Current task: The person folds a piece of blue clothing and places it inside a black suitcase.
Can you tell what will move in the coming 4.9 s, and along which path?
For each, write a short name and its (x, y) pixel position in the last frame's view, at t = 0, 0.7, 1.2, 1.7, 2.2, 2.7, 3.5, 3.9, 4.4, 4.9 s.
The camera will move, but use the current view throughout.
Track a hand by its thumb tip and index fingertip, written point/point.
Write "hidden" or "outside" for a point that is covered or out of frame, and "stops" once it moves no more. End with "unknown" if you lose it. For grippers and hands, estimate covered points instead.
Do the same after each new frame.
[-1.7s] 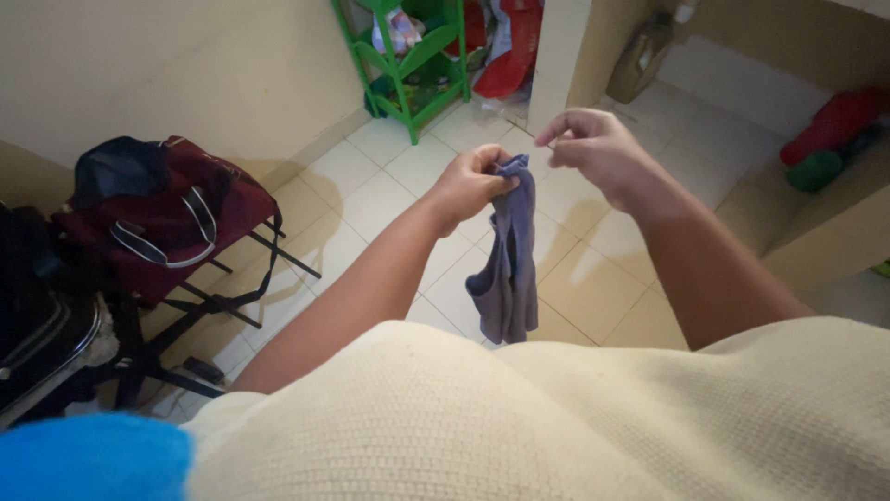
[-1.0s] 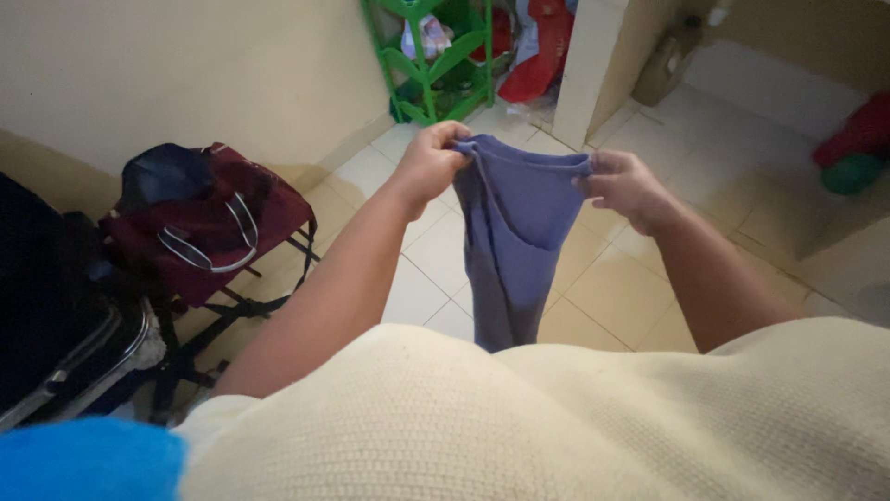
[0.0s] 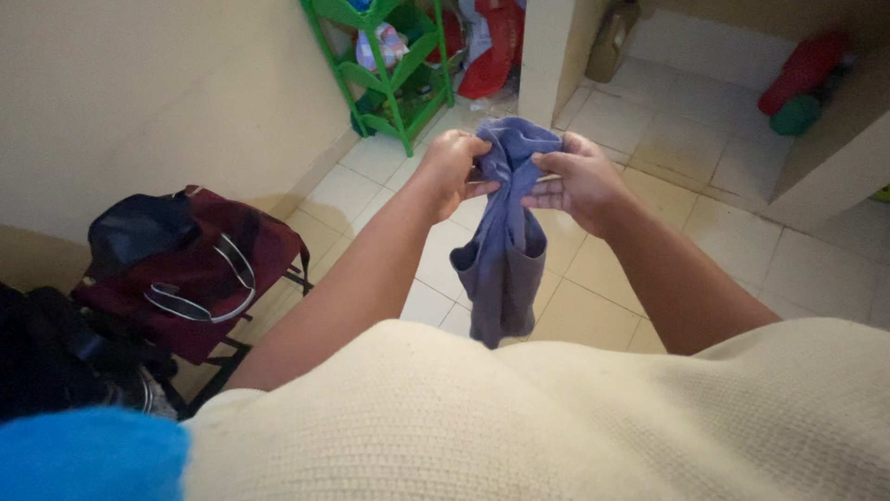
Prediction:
blue sleeveless top: (505, 227) (503, 212) (501, 214) (519, 196) (516, 218) (522, 213) (535, 232) (538, 215) (515, 177) (521, 178)
left hand: (485, 141)/(490, 144) (462, 113)/(477, 107) (450, 111)/(459, 106) (466, 109)/(477, 104) (518, 157)/(504, 103) (503, 152)/(501, 113) (469, 157)/(480, 188) (537, 168)/(538, 165) (493, 78)/(517, 88) (486, 48)/(525, 69)
right hand: (540, 157)/(537, 148) (529, 233)/(518, 221) (506, 227)/(507, 181) (530, 157)/(518, 148) (519, 132)/(516, 136) (561, 190)/(545, 162) (534, 162)/(519, 163) (558, 118)/(534, 124) (546, 242)/(536, 205) (562, 270)/(544, 247)

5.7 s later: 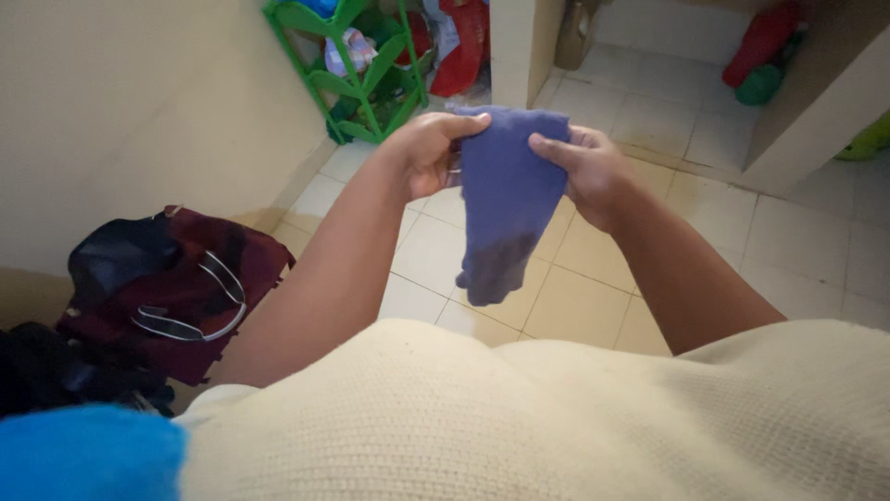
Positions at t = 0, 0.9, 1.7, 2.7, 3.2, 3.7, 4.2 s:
blue sleeveless top: (508, 192) (532, 183) (487, 183) (482, 191) (485, 186) (497, 160) (511, 169)
left hand: (486, 117)/(494, 126) (500, 113)/(535, 127) (444, 96)/(457, 95) (417, 125)/(435, 123) (406, 135)/(421, 151) (459, 223)/(470, 214) (458, 199)/(472, 193)
right hand: (534, 139)/(521, 141) (579, 62)/(550, 82) (500, 172)/(479, 151) (491, 98)/(476, 110) (485, 82)/(475, 92) (523, 53)/(506, 67) (549, 60)/(525, 72)

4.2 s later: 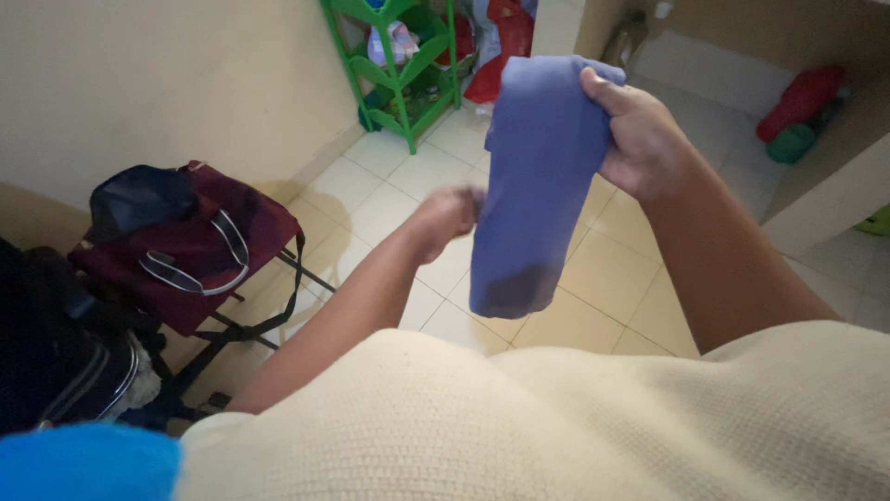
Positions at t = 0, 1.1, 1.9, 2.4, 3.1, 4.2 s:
blue sleeveless top: (540, 181) (517, 195) (528, 182) (512, 175) (514, 110) (536, 128)
left hand: (483, 205)/(497, 201) (501, 172)/(490, 105) (472, 145)/(463, 101) (448, 70)/(465, 65) (492, 188)/(462, 165) (480, 176)/(488, 172)
right hand: (591, 78)/(565, 87) (550, 103)/(537, 78) (555, 99)/(550, 90) (555, 74)/(539, 58) (546, 45)/(533, 45) (589, 48)/(569, 48)

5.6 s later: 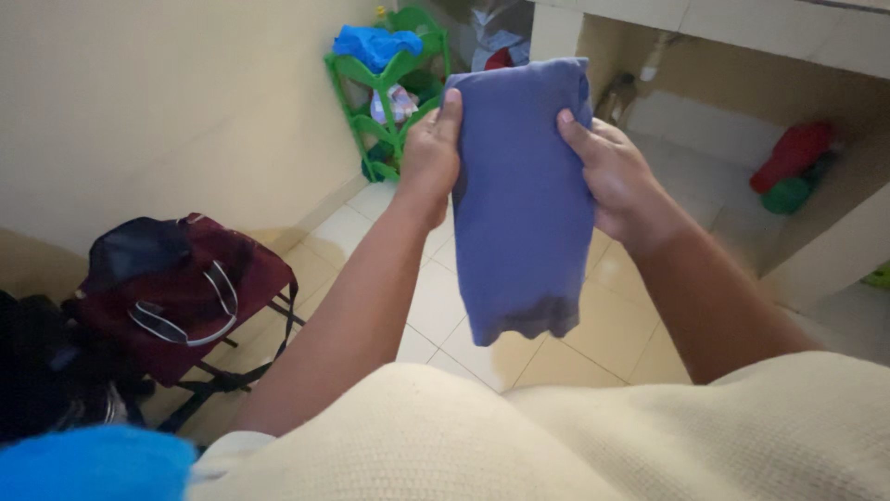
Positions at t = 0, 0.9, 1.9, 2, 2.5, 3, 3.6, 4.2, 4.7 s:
blue sleeveless top: (521, 199) (509, 193) (532, 178) (532, 179) (538, 181) (544, 171) (521, 209) (515, 205) (528, 118)
left hand: (454, 88)/(483, 111) (534, 157)/(537, 141) (505, 143)/(510, 148) (508, 154)/(503, 135) (514, 209)/(477, 97) (490, 120)/(510, 128) (507, 164)/(531, 168) (496, 180)/(518, 166) (497, 150)/(498, 110)
right hand: (569, 112)/(539, 125) (535, 109)/(506, 124) (549, 165)/(584, 97) (551, 165)/(588, 83) (553, 184)/(548, 110) (569, 147)/(583, 77) (553, 164)/(574, 126) (557, 149)/(521, 166) (563, 145)/(553, 129)

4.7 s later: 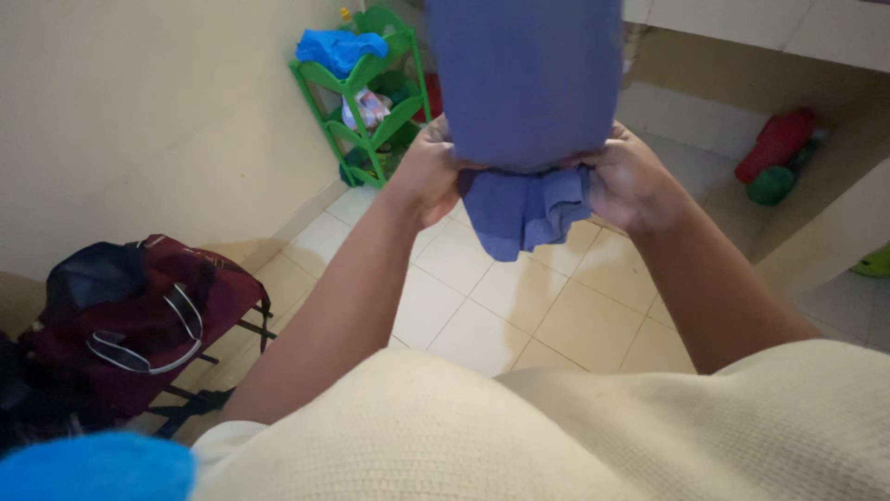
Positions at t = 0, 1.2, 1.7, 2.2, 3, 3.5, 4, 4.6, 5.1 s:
blue sleeveless top: (526, 118) (510, 197) (468, 175) (474, 191) (484, 193) (497, 168) (516, 159) (547, 150) (484, 196)
left hand: (494, 150)/(496, 110) (465, 115)/(478, 129) (384, 109)/(421, 112) (393, 121)/(440, 124) (372, 127)/(388, 142) (443, 167)/(441, 173) (438, 214)/(452, 206) (432, 209)/(434, 211) (427, 145)/(475, 157)
right hand: (560, 146)/(551, 130) (563, 115)/(563, 103) (589, 105)/(575, 125) (481, 169)/(471, 152) (493, 153)/(485, 152) (516, 119)/(505, 128) (537, 111)/(524, 123) (585, 101)/(566, 112) (509, 139)/(494, 148)

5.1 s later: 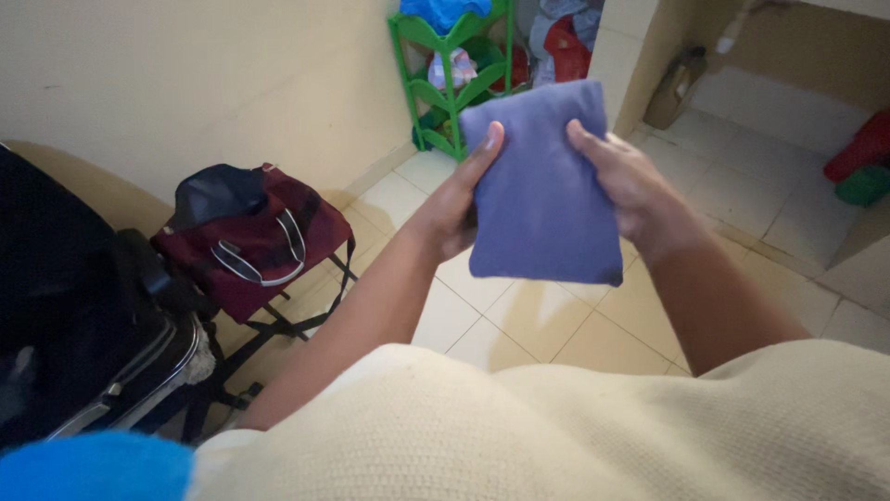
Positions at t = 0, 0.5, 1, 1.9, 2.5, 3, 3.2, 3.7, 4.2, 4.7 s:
blue sleeveless top: (542, 185) (526, 198) (513, 173) (449, 217) (275, 285) (166, 308) (134, 312) (1, 318) outside outside
left hand: (493, 127)/(537, 144) (492, 157)/(510, 161) (468, 135)/(503, 139) (415, 199)/(432, 190) (212, 282)/(222, 271) (94, 336)/(144, 312) (84, 338)/(98, 326) outside outside outside
right hand: (575, 127)/(555, 136) (552, 144)/(527, 164) (551, 192)/(537, 192) (466, 180)/(428, 198) (262, 262)/(255, 271) (148, 277)/(148, 283) (112, 285)/(109, 291) outside outside outside

